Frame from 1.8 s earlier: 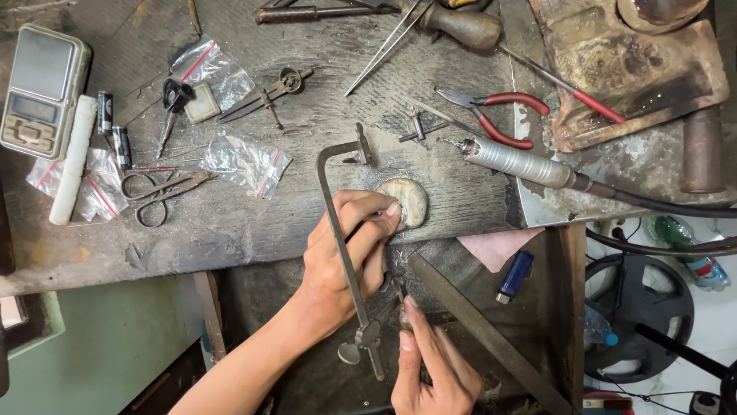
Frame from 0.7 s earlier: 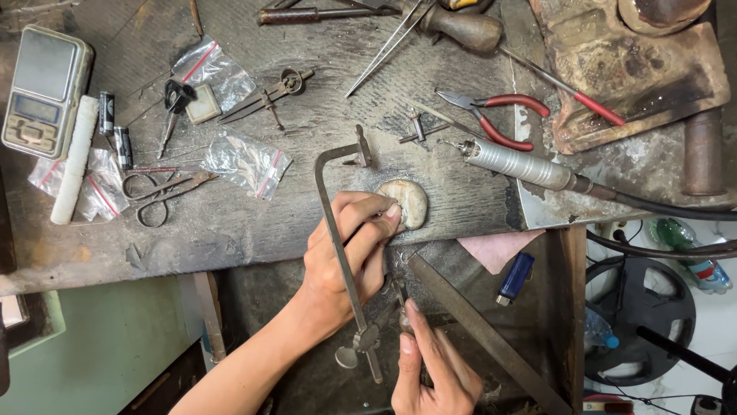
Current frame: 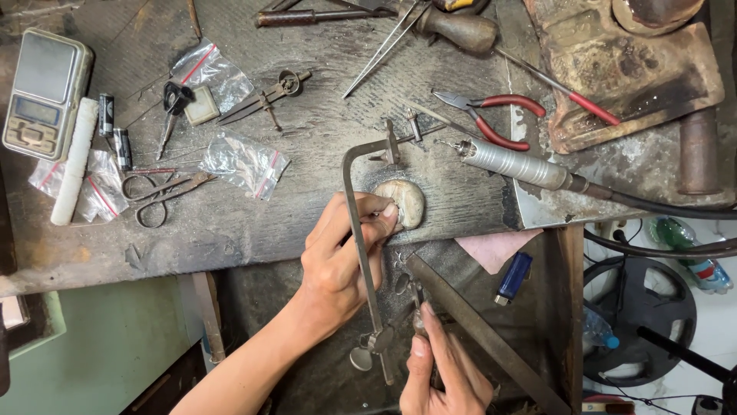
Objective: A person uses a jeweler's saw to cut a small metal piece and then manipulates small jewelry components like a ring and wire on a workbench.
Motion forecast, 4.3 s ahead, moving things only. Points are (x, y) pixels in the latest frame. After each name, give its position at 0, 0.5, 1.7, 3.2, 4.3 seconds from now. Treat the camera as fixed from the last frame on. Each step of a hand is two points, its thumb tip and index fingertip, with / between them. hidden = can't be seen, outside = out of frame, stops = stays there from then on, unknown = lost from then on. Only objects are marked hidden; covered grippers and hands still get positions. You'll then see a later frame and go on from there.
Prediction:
jeweler's saw with wooden handle: (375, 282) (402, 270) (596, 367) (479, 347) (439, 359)
silver ring: (380, 214) (381, 210) hidden (306, 186) (306, 186)
left hand: (381, 219)/(388, 225) (384, 220)/(382, 231) (315, 212)/(310, 212) (347, 225)/(334, 235) (386, 314)/(391, 302)
right hand: (423, 334)/(425, 310) (442, 334)/(444, 306) outside/(493, 363) outside/(457, 380) outside/(433, 397)

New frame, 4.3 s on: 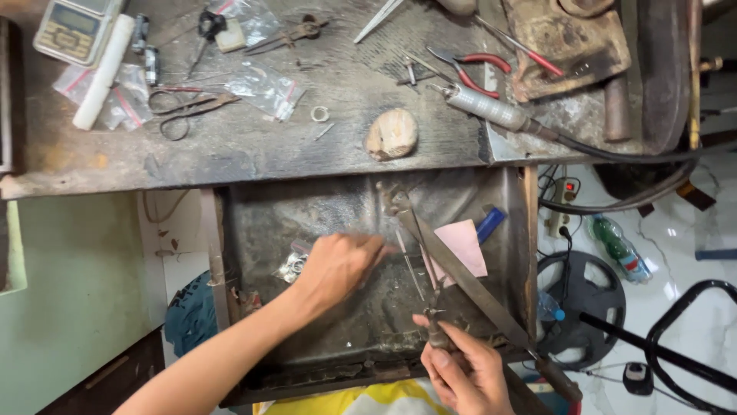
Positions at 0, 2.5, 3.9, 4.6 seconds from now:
jeweler's saw with wooden handle: (424, 277) (363, 267) (372, 271) (371, 274)
left hand: (376, 248)/(381, 237) (166, 116)/(154, 88) (264, 170)/(261, 140) (297, 188)/(286, 141)
right hand: (433, 347)/(418, 311) (348, 331)/(337, 314) (375, 323)/(365, 333) (377, 340)/(366, 333)

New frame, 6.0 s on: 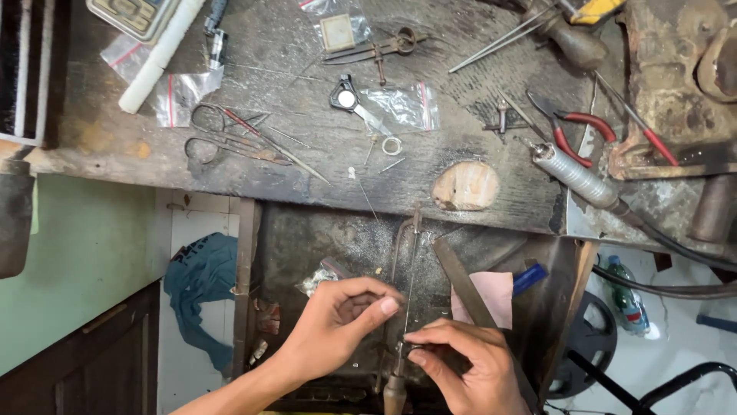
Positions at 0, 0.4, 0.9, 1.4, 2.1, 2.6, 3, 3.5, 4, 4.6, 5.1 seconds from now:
jeweler's saw with wooden handle: (403, 314) (403, 311) (401, 309) (398, 309) (398, 309) (397, 310) (399, 305) (395, 293) (393, 292) (390, 308) (389, 306)
thin broken saw blade: (411, 282) (411, 282) (411, 280) (413, 275) (414, 277) (414, 281) (416, 285) (413, 291) (410, 284) (357, 196) (358, 186)
left hand: (396, 303)/(406, 304) (404, 312)/(405, 326) (399, 286)/(404, 295) (401, 252)/(409, 262) (418, 247)/(422, 253) (418, 247)/(414, 258) (416, 252)/(419, 263) (413, 320)/(398, 332) (408, 317)/(392, 333) (360, 215)/(367, 219) (369, 212)/(370, 217)
right hand: (409, 349)/(406, 336) (409, 353)/(412, 346) (406, 351)/(411, 344) (431, 359)/(387, 335) (415, 357)/(388, 338) (418, 352)/(418, 359) (418, 350)/(382, 321) (415, 347)/(420, 358) (411, 336)/(412, 353) (412, 341)/(395, 318) (425, 336)/(391, 315)

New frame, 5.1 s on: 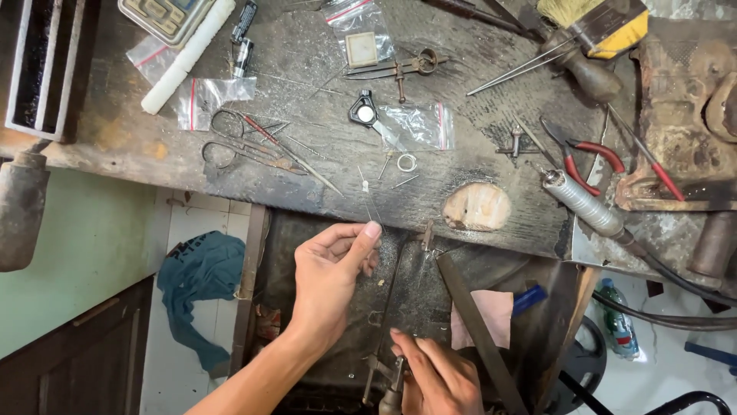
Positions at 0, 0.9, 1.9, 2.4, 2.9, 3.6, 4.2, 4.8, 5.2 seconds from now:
jeweler's saw with wooden handle: (391, 323) (391, 318) (390, 319) (391, 317) (393, 321) (411, 314) (536, 353) (509, 338) (490, 326)
thin broken saw blade: (367, 202) (368, 195) (370, 196) (370, 197) (342, 189) stops
left hand: (377, 229)/(378, 234) (377, 218)/(376, 236) (381, 217)/(375, 238) (382, 220)/(378, 239) (345, 214)/(335, 221) (432, 267)/(425, 287) (517, 391)/(511, 393) (503, 398)/(504, 401) (426, 383)/(418, 404)
right hand: (425, 356)/(393, 333) (410, 345)/(390, 330) (408, 342)/(387, 328) (406, 341)/(387, 327) (418, 334)/(419, 287) (445, 257)/(441, 245) (554, 352)/(530, 337) unknown

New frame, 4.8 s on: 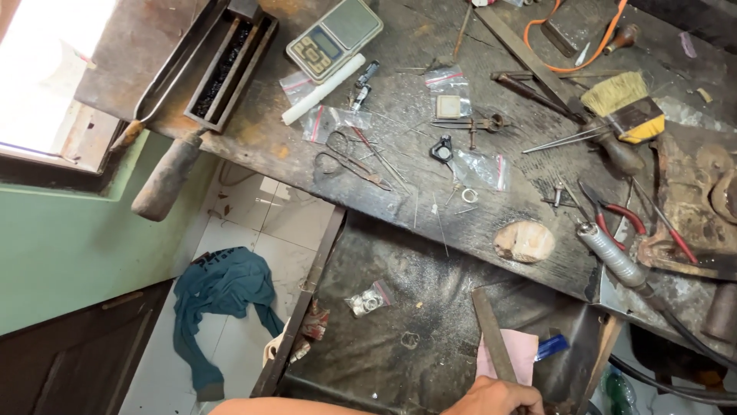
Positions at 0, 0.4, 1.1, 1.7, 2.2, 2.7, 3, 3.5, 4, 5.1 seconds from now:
jeweler's saw with wooden handle: (539, 374) (522, 361) (477, 339) (471, 353) (467, 363) (451, 357) (445, 347) (433, 336) (441, 348) (441, 348)
thin saw blade: (442, 232) (442, 232) (442, 232) (442, 232) (442, 232) (442, 232) (442, 232) (475, 251) (528, 267) (526, 292)
left hand: outside (481, 379)/(474, 395) (430, 346)/(418, 354) (460, 333)/(453, 347) (437, 227)/(435, 234) (412, 236)/(409, 226) (435, 250)/(450, 234) (480, 233)/(474, 238) (521, 248)/(506, 262) (531, 264)/(514, 276)

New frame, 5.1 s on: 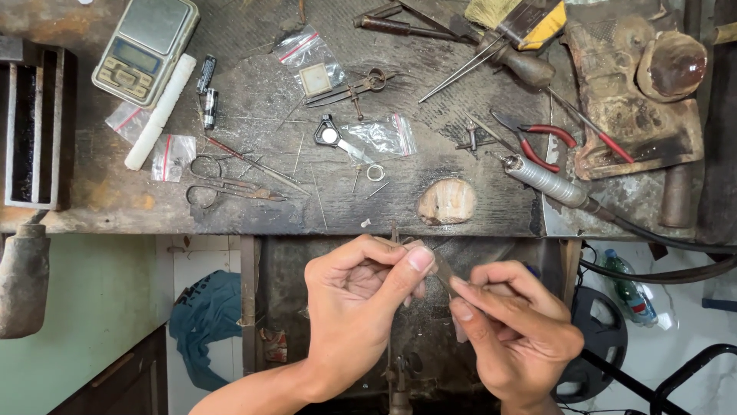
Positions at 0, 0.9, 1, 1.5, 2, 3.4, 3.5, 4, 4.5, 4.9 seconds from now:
thin saw blade: (443, 274) (455, 279) (453, 281) (439, 281) (440, 273) (400, 299) (399, 299) stops
left hand: (425, 256)/(408, 278) (433, 296)/(431, 294) (437, 304)/(435, 302) (435, 300)/(438, 295) (435, 304)/(439, 303) (403, 327)/(404, 331) (400, 328)/(403, 331) (398, 326)/(400, 330) (402, 330)/(405, 333) (400, 304)/(394, 318)
right hand: (460, 293)/(462, 276) (484, 272)/(474, 262) (475, 268)/(466, 261) (452, 263)/(439, 258) (443, 258)/(431, 254) (431, 278)/(420, 271) (434, 295)/(419, 291) (408, 360)/(417, 341) (411, 380)/(417, 352) (418, 368)/(416, 310)

